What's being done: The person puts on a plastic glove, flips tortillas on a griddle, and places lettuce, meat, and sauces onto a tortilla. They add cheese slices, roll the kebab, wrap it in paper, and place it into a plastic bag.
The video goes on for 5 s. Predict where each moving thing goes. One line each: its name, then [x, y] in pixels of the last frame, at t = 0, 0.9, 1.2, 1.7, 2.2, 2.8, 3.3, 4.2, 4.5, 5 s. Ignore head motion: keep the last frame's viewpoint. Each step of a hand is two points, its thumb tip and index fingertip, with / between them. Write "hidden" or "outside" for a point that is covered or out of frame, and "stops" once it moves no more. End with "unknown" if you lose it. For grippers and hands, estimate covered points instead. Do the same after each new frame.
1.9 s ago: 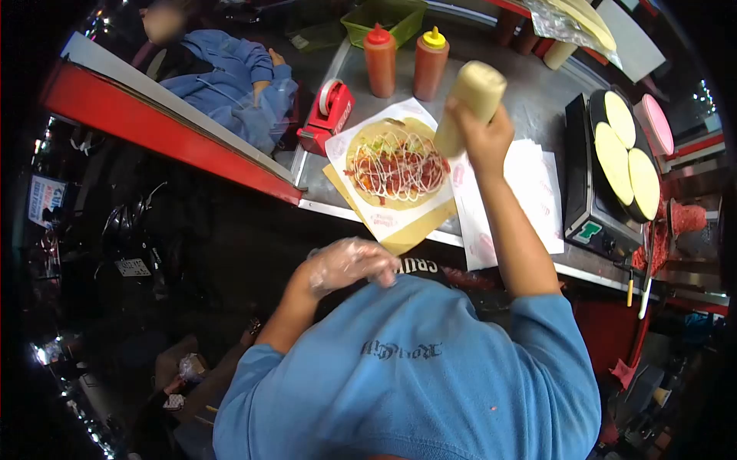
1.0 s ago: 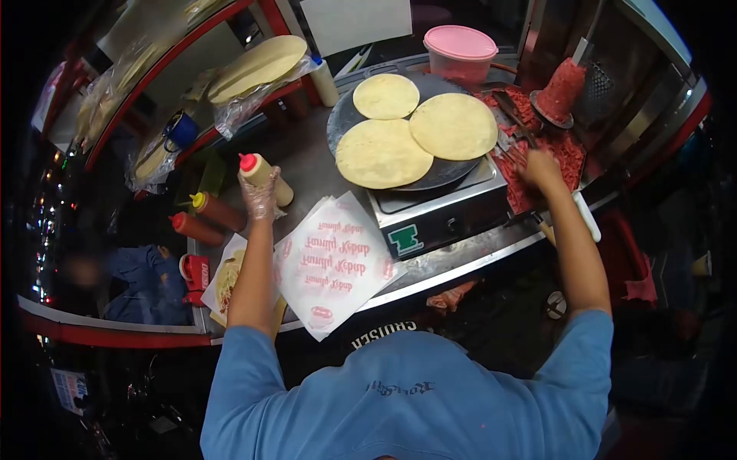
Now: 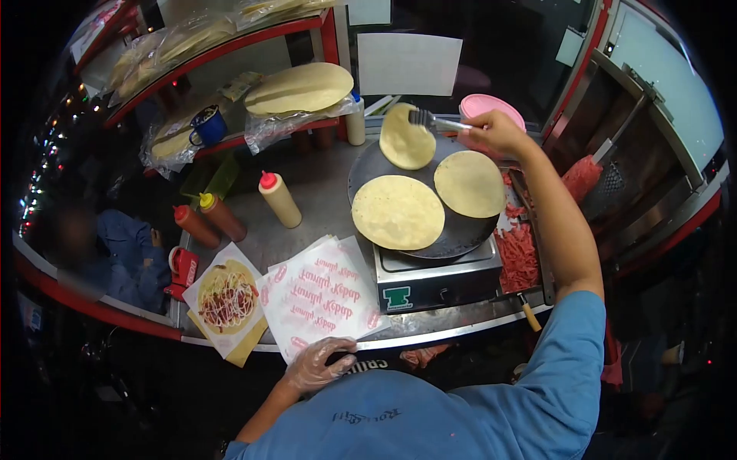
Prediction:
mayonnaise squeeze bottle with red cap: [280, 200] [280, 200] [280, 200] [280, 200] [280, 200] [309, 222] [308, 237] stops
metal tongs: [440, 122] [515, 185] [452, 229] [490, 239] hidden hidden hidden [499, 261] stops
small tortilla: [407, 137] [409, 151] stops
stack of printed wrapping papers: [322, 297] [321, 298] [304, 298] [325, 305] [316, 301] [310, 301] [314, 307] stops
packet of cheese slices: hidden hidden hidden hidden hidden [221, 94] [231, 155] [285, 314] [295, 297] [303, 293]
left hand: [352, 359]/[349, 343] [374, 377]/[381, 362] [299, 349]/[304, 344] [286, 334]/[278, 323] [287, 338]/[278, 313] [287, 333]/[282, 313] [239, 97]/[247, 85] [265, 334]/[249, 328] [260, 314]/[263, 307] [266, 314]/[271, 305]
right hand: [465, 135]/[464, 130] [533, 198]/[533, 201] [488, 243]/[487, 221] [483, 242]/[492, 229] [315, 315]/[311, 285] [291, 229]/[311, 205] [315, 268]/[332, 248] [303, 299]/[285, 285] [301, 289]/[289, 273] [308, 284]/[285, 269]

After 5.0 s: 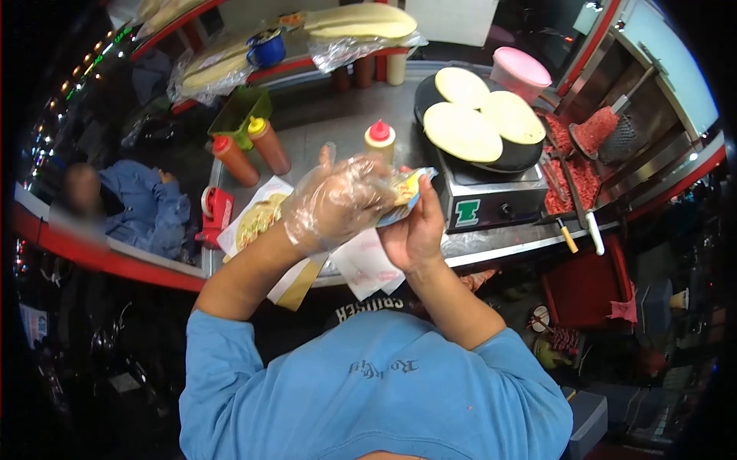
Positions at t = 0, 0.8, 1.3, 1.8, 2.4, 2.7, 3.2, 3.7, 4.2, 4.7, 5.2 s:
packet of cheese slices: [403, 195] [408, 154] [327, 47] [293, 11] [292, 15] hidden hidden hidden hidden hidden hidden
cheese slice: hidden [370, 162] [257, 249] [260, 257] [242, 299] [238, 251] [320, 220] [331, 226] [304, 203] [292, 251] [270, 234]
clear plastic cheese wrapper: hidden hidden [253, 249] [255, 256] [237, 300] [235, 252] [318, 220] [331, 225] [303, 204] [290, 250] [309, 200]
left hand: [379, 212]/[385, 200] [355, 162]/[356, 148] [241, 241]/[241, 226] [241, 253]/[239, 235] [224, 295]/[226, 284] [217, 255]/[223, 242] [301, 205]/[311, 207] [320, 230]/[326, 219] [292, 208]/[302, 214] [286, 236]/[302, 232] [265, 230]/[272, 226]
right hand: [430, 173]/[398, 164] [439, 130]/[419, 112] outside [283, 4]/[295, 1] [288, 14]/[298, 10] outside [323, 216]/[330, 177] [348, 227]/[367, 216] [315, 193]/[336, 161] [287, 226]/[287, 240] [326, 196]/[320, 182]

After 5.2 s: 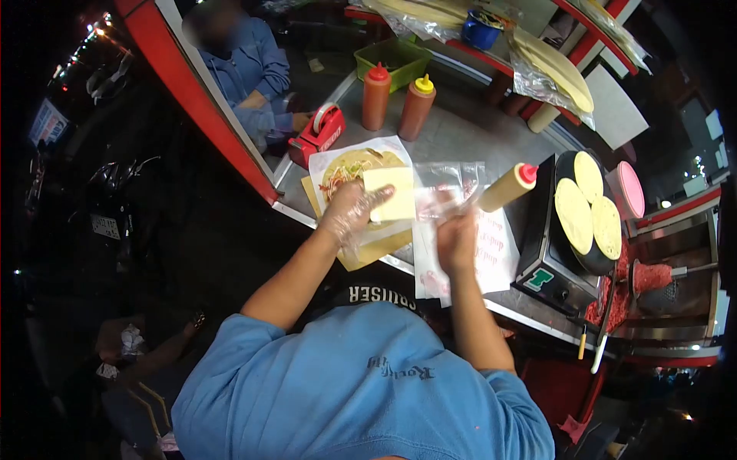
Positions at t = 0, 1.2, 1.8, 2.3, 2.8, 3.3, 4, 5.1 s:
kebab tortilla with meat and sauces: [351, 172] [351, 172] [351, 172] [351, 172] [373, 186] [371, 186] [381, 186] [380, 197]
white printed wrapping paper sheet: [324, 164] [324, 164] [324, 164] [324, 164] [324, 164] [324, 164] [324, 164] [357, 219]
cheese slice: [389, 193] [330, 170] [342, 174] [360, 181] [360, 181] [360, 181] [360, 181] hidden
half slice of cheese: hidden [377, 174] [386, 186] [392, 195] [392, 195] [392, 195] [392, 195] hidden
clear plastic cheese wrapper: [448, 190] [407, 177] [383, 170] [458, 314] hidden hidden hidden hidden
left hand: [393, 188]/[396, 187] [314, 155]/[338, 148] [339, 159]/[353, 156] [334, 161]/[330, 154] [330, 183]/[330, 175] [337, 200]/[342, 195] [358, 196]/[370, 187] [364, 211]/[379, 181]
right hand: [470, 198]/[464, 180] [438, 190]/[424, 166] [407, 170]/[398, 152] [469, 303]/[459, 299] [417, 303]/[418, 304] [400, 159]/[402, 155] [382, 137]/[394, 138] [398, 153]/[406, 139]

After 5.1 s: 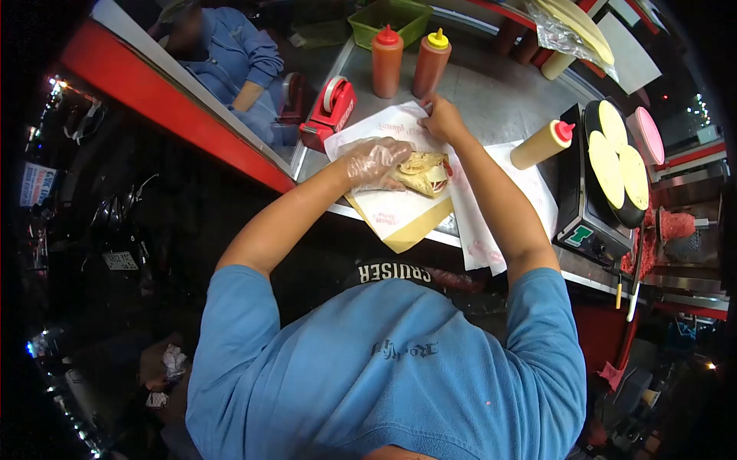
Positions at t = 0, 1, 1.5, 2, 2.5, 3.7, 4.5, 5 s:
kebab tortilla with meat and sauces: [415, 171] [395, 184] [403, 167] [392, 160] [388, 172] [389, 175] [382, 164] [395, 153]
white printed wrapping paper sheet: [391, 198] [392, 152] [400, 136] [399, 141] [390, 156] [387, 172] [381, 164] [398, 150]
left hand: [399, 188]/[409, 153] [389, 186]/[397, 176] [396, 163]/[400, 142] [391, 168]/[381, 147] [338, 179]/[348, 185] [362, 176]/[348, 176] [371, 179]/[367, 164] [368, 186]/[365, 173]
right hand: [420, 118]/[425, 102] [406, 175]/[407, 172] [414, 177]/[410, 162] [413, 167]/[412, 158] [416, 181]/[404, 165] [388, 139]/[391, 125] [359, 138]/[358, 130] [324, 150]/[328, 152]

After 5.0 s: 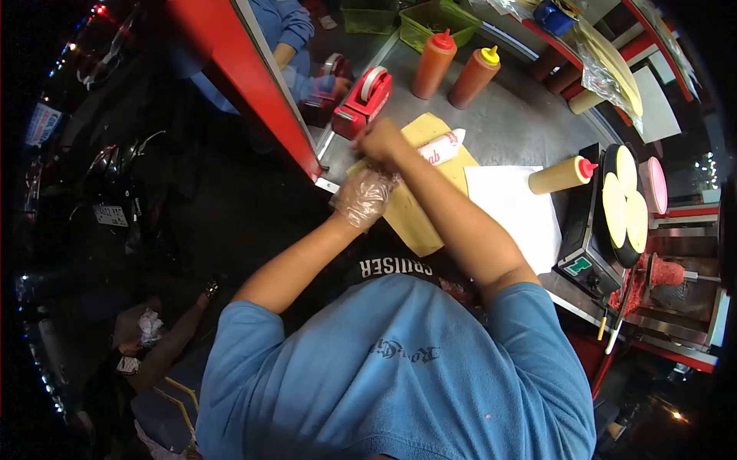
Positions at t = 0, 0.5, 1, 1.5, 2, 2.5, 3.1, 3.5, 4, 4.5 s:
kebab tortilla with meat and sauces: [426, 155] [432, 161] [447, 166] [461, 163] [442, 166] [438, 161] stops
white printed wrapping paper sheet: [431, 153] [432, 161] [446, 173] [462, 158] [442, 166] [438, 161] stops
blue mug: [554, 16] [554, 16] [554, 16] [554, 16] [554, 16] [554, 16] [554, 16] [554, 16] [554, 16] outside
left hand: [393, 183]/[392, 169] [415, 184]/[402, 139] [463, 195]/[464, 148] [479, 151]/[468, 123] [432, 198]/[427, 192] [427, 201]/[423, 193] [424, 188]/[412, 194] [421, 207]/[437, 200] [422, 169]/[481, 44] [537, 18]/outside
right hand: [354, 137]/[356, 140] [426, 167]/[419, 183] [437, 197]/[442, 152] [483, 149]/[494, 145] [454, 204]/[466, 197] [336, 112]/[336, 119] [437, 187]/[447, 168] [452, 187]/[456, 167] [585, 134]/[583, 91] outside

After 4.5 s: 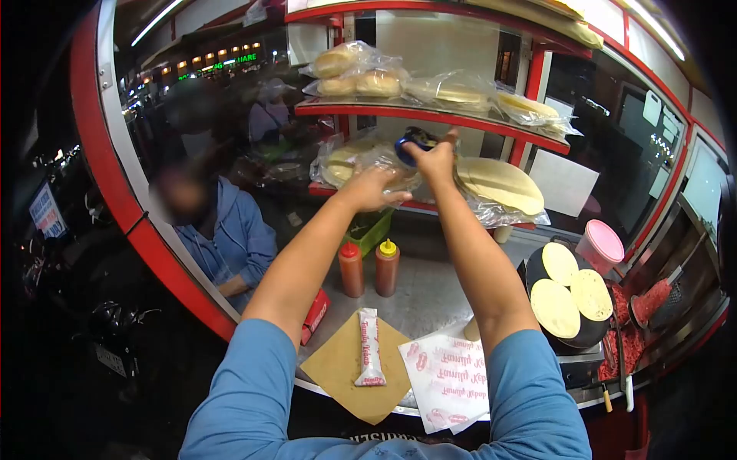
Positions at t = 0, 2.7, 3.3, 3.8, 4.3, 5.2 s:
metal tongs: hidden hidden [580, 254] [600, 287] [633, 326] [641, 351]
small tortilla: [560, 262] [560, 262] [560, 259] [586, 278] [597, 315] [597, 315]
medium tortilla: [591, 294] hidden [606, 292] stops
blue mug: [415, 146] [420, 161] [420, 161] [420, 161] [420, 161] hidden
translucent plastic bag: hidden hidden [446, 453] [505, 424] [510, 415] [483, 430]

